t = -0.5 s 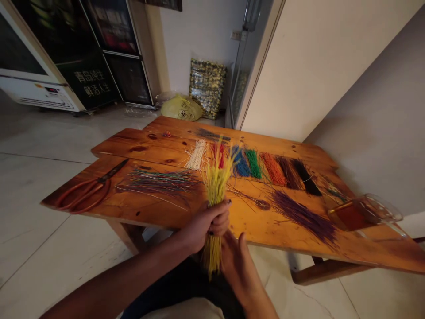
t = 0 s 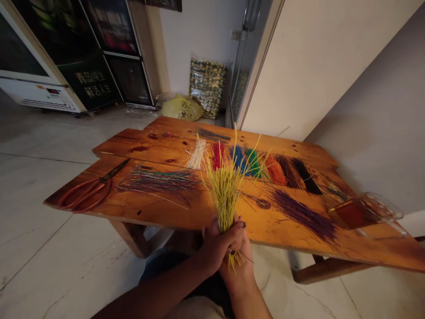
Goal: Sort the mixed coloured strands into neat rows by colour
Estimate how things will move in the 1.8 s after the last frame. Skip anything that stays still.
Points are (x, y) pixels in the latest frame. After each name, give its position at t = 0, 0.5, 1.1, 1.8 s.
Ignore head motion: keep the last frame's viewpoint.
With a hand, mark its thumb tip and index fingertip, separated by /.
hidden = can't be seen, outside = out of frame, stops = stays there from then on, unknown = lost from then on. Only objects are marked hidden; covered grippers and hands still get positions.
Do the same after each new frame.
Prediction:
bundle of yellow strands: (226, 202) (198, 192) (198, 192) (157, 181)
right hand: (239, 220)/(220, 214) (234, 226)/(230, 214) (242, 221)/(231, 219) (255, 234)/(255, 240)

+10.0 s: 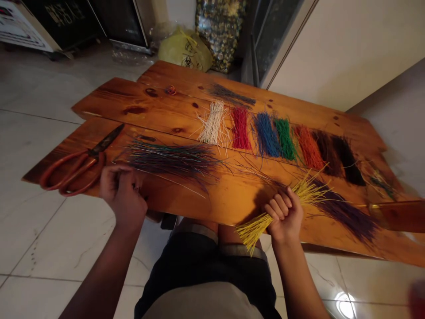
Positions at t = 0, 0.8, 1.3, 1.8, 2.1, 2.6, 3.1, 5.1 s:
bundle of yellow strands: (280, 209) (283, 213) (365, 271) outside outside outside (415, 302) hidden
left hand: (134, 174)/(127, 175) (143, 170)/(144, 170) (234, 217)/(239, 217) (242, 210)/(260, 211) (231, 200)/(250, 201) (260, 270)/(253, 261) (193, 230)/(174, 219) (235, 252)/(235, 241)
right hand: (287, 190)/(292, 208) (289, 192)/(292, 210) (382, 249)/(367, 277) outside outside outside outside unknown

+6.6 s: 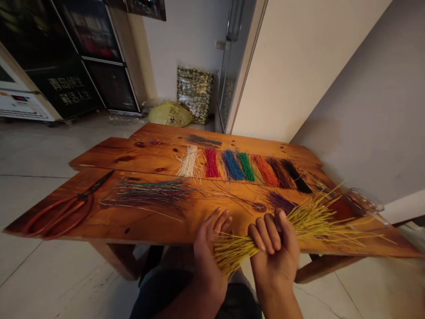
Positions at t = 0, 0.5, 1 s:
bundle of yellow strands: (282, 232) (277, 224) (300, 236)
left hand: (211, 221)/(219, 210) (217, 218)/(225, 208) (220, 226)/(232, 216)
right hand: (279, 214)/(281, 233) (257, 214)/(255, 245) (274, 216)/(264, 250)

